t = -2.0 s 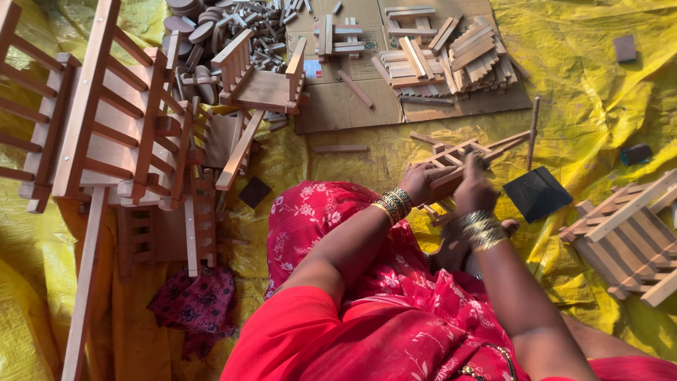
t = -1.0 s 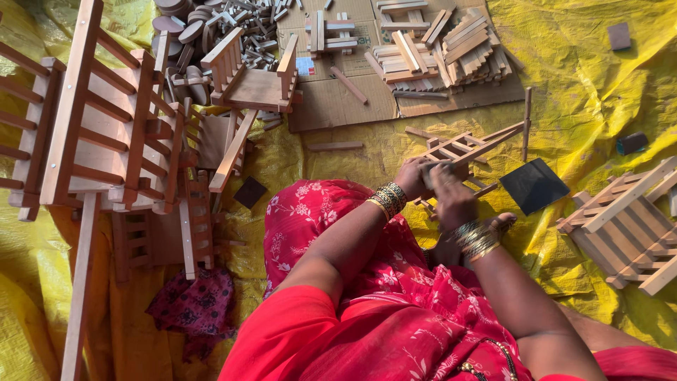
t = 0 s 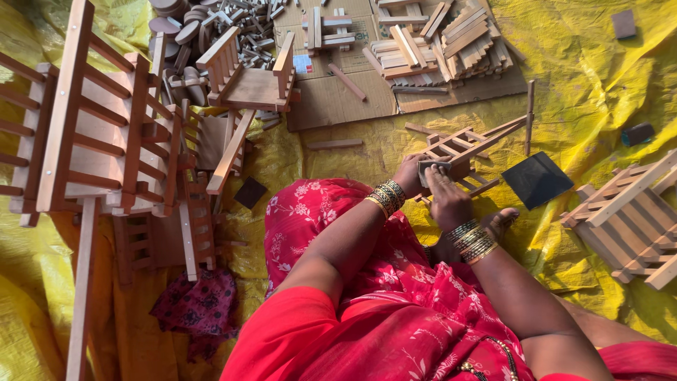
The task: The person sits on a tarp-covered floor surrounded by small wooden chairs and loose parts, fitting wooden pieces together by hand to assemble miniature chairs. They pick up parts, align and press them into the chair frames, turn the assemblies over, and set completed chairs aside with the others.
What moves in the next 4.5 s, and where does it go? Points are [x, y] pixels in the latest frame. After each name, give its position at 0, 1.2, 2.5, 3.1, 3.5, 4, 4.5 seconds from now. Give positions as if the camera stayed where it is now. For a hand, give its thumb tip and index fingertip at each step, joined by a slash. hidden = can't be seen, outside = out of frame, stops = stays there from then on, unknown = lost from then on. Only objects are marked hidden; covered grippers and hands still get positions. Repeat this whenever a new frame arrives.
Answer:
small grey sandpaper piece: [431, 171] [459, 149] [437, 164] [428, 164] [451, 146] [453, 146] [462, 142]
left hand: [442, 170]/[446, 167] [441, 179]/[451, 153] stops
right hand: [442, 186]/[432, 162] [459, 166]/[454, 141] [447, 169]/[443, 147] [435, 175]/[429, 153] [449, 162]/[446, 146] [452, 163]/[448, 147] [458, 161]/[455, 140]

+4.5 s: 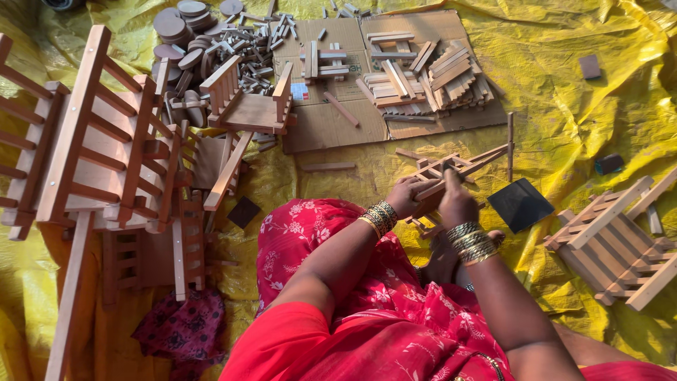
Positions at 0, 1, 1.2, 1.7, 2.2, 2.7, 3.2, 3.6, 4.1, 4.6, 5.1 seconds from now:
small wooden slatted cart frame with T-shaped pole: [439, 185] [436, 189] [445, 180] [439, 187] [438, 188] [434, 192] [433, 198] [440, 193] [431, 194] [426, 188] [432, 185]
small grey sandpaper piece: [450, 169] [458, 166] [423, 189] [448, 176] [456, 169] [454, 167] [455, 176] [412, 200] [475, 189] [453, 196] [415, 220]
left hand: [429, 199]/[440, 180] [434, 199]/[443, 179] [440, 200]/[442, 189] [437, 198]/[445, 179] [439, 201]/[444, 181] [436, 201]/[445, 179] [430, 210]/[437, 187] [422, 211]/[433, 189] [410, 198]/[425, 173] [408, 188]/[422, 163] [405, 186]/[425, 164]
right hand: [446, 187]/[443, 167] [451, 179]/[449, 160] [434, 196]/[428, 179] [443, 189]/[438, 176] [450, 183]/[447, 169] [449, 180]/[445, 163] [444, 191]/[441, 171] [423, 207]/[419, 189] [476, 199]/[473, 184] [446, 209]/[449, 198] [420, 235]/[418, 229]

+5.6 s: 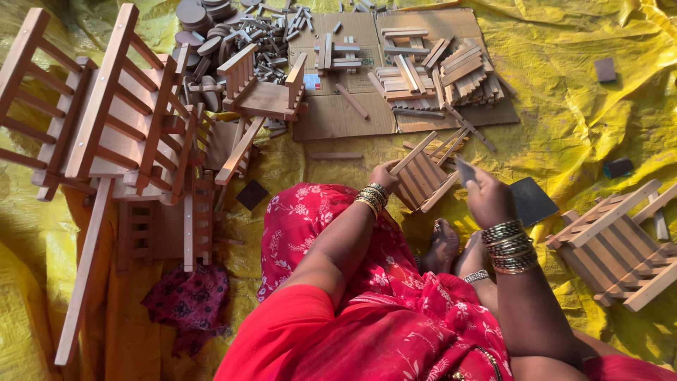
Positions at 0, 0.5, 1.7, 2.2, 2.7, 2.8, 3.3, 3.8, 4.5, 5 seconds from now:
small grey sandpaper piece: [464, 171] [501, 148] [515, 156] [428, 178] [422, 176] [423, 171] [424, 169] [414, 201] [409, 202] [418, 184]
left hand: [400, 175]/[405, 155] [432, 198]/[425, 168] [412, 157]/[418, 169] [408, 162]/[414, 176] [412, 162]/[415, 179] [403, 158]/[413, 176] [404, 151]/[419, 171] [399, 147]/[414, 165] stops
right hand: [470, 183]/[469, 165] [505, 160]/[506, 142] [519, 159]/[517, 151] [429, 183]/[420, 171] [428, 181]/[421, 167] [418, 179]/[413, 160] [426, 176]/[413, 163] [413, 199]/[413, 199] [406, 203]/[405, 202] [420, 187]/[406, 176]

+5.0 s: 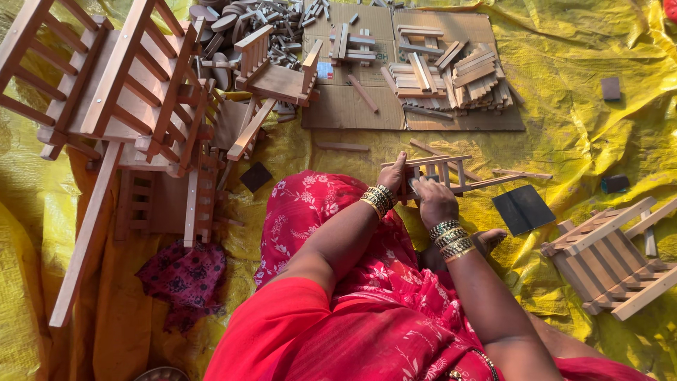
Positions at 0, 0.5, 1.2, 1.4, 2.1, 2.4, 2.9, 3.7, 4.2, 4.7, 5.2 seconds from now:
small wooden slatted cart frame with T-shaped pole: [436, 175] [431, 183] [431, 187] [431, 188] [433, 193] [430, 194] [430, 190] [428, 191] [430, 189] stops
small grey sandpaper piece: [421, 184] [438, 174] [455, 180] [456, 182] [464, 185] [460, 193] [458, 183] [449, 182] [448, 190] [448, 191] [428, 213]
left hand: [405, 146]/[418, 165] [405, 146]/[418, 166] [412, 153]/[419, 172] [413, 154]/[420, 172] [411, 160]/[419, 181] [405, 163]/[414, 182] [407, 158]/[416, 176] stops
right hand: [423, 187]/[410, 175] [441, 185]/[427, 167] [459, 186]/[444, 171] [452, 184]/[437, 171] [464, 194]/[453, 180] [457, 205]/[441, 195] [452, 191]/[439, 176] [444, 188]/[429, 172] [448, 196]/[435, 185] [444, 196]/[435, 182] [437, 212]/[424, 206]

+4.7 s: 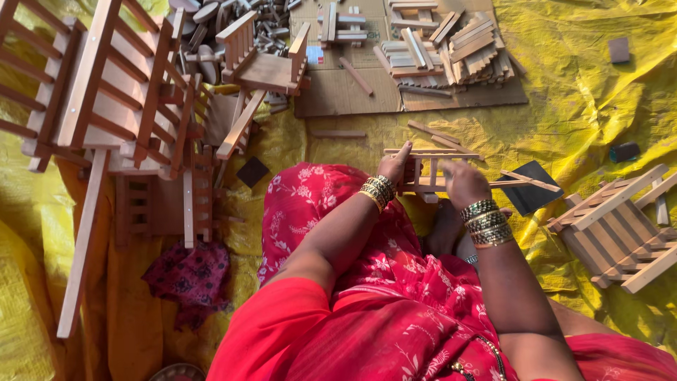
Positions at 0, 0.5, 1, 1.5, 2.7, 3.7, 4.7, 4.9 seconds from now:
small grey sandpaper piece: [450, 170] [430, 193] [422, 180] [419, 164] [426, 174] [419, 185] [412, 187] [439, 175]
right hand: [446, 175]/[435, 162] [439, 192]/[425, 187] [425, 181]/[414, 175] [424, 171]/[411, 160] [430, 181]/[421, 175] [426, 199]/[415, 186] [421, 184]/[418, 176] [452, 175]/[443, 164]

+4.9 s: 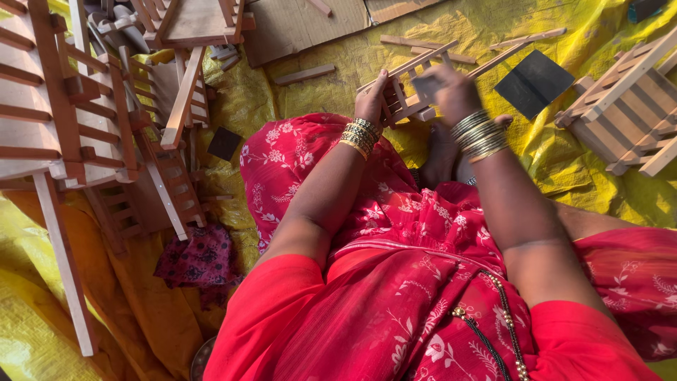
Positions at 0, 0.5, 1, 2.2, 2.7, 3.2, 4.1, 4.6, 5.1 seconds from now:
small wooden slatted cart frame with T-shaped pole: [415, 87] [415, 84] [418, 80] [430, 89] [427, 90] [424, 86] [427, 81] [429, 79] [423, 81]
small grey sandpaper piece: [426, 88] [437, 86] [462, 76] [434, 107] [422, 113] [409, 114] [454, 88] [406, 109] [431, 91]
left hand: [384, 68]/[397, 79] [381, 61]/[395, 72] [386, 58]/[400, 71] [402, 78]/[413, 89] [397, 79]/[407, 92] [389, 77]/[399, 88] [399, 63]/[409, 76] [401, 65]/[407, 80] [398, 61]/[409, 73]
right hand: [441, 84]/[428, 73] [439, 94]/[430, 86] [458, 82]/[450, 78] [449, 101]/[433, 93] [433, 109]/[418, 103] [424, 108]/[413, 101] [464, 83]/[449, 75] [419, 102]/[407, 99] [436, 92]/[425, 86]

